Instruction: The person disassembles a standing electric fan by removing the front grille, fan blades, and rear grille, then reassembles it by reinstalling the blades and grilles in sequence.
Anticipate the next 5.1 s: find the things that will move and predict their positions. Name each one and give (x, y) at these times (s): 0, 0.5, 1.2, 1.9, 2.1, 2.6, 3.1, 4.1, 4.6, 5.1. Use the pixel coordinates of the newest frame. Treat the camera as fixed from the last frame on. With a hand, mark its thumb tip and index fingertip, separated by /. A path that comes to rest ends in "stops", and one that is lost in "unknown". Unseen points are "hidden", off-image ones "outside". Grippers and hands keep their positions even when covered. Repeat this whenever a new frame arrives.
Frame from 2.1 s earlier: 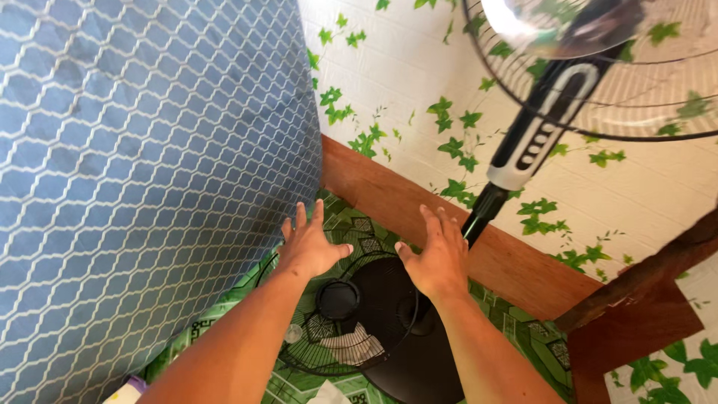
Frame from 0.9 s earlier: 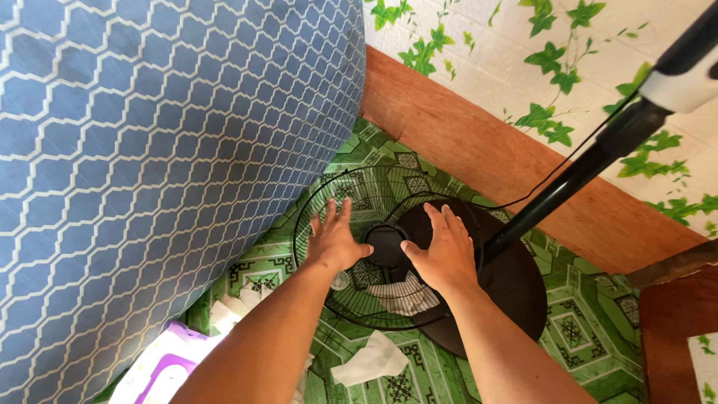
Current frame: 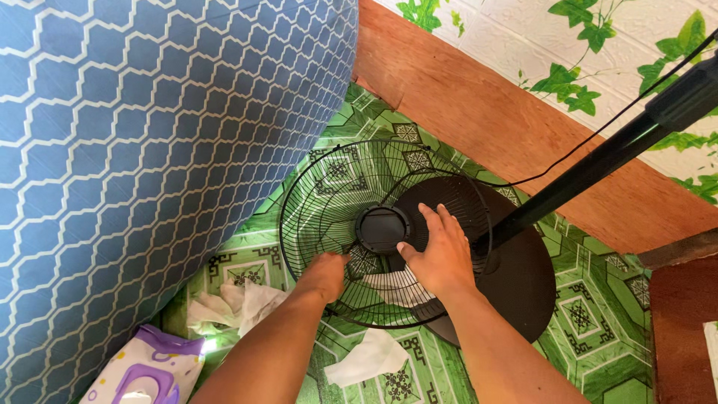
left hand: (332, 283)/(348, 253) (355, 232)/(363, 171) (504, 143)/(506, 11) unknown
right hand: (402, 247)/(426, 204) (415, 241)/(440, 193) (554, 179)/(623, 88) unknown

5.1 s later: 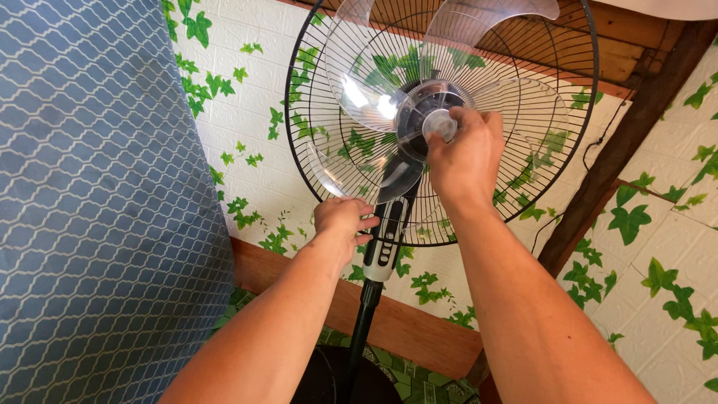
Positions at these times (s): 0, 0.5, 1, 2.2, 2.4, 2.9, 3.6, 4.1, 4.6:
left hand: (358, 204)/(362, 201) (359, 204)/(361, 202) (360, 204)/(361, 202) (360, 202)/(362, 201) (360, 200)/(363, 200) (364, 191)/(360, 194) (362, 191)/(358, 196) (365, 191)/(363, 197) (367, 192)/(366, 202)
right hand: (435, 135)/(451, 110) (423, 130)/(436, 114) (432, 142)/(435, 117) (433, 141)/(441, 114) (417, 127)/(455, 111) (423, 135)/(447, 123) (411, 132)/(448, 109) (418, 134)/(445, 115) (425, 126)/(461, 122)

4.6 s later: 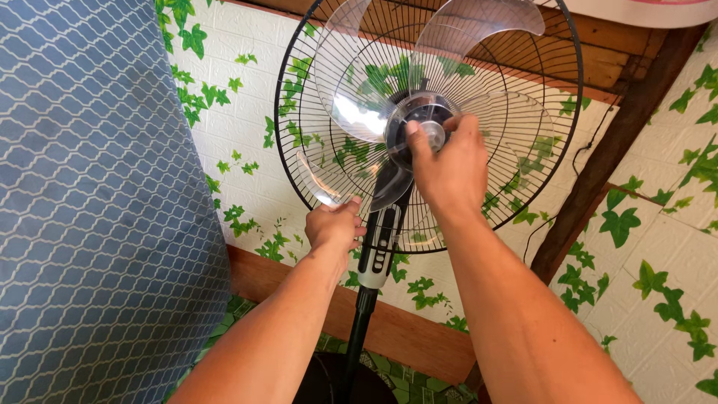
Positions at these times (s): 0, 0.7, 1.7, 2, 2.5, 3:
right hand: (412, 133)/(447, 128) (414, 144)/(440, 133) (408, 141)/(436, 122) (410, 146)/(439, 127) (408, 144)/(431, 123) (415, 139)/(442, 131)

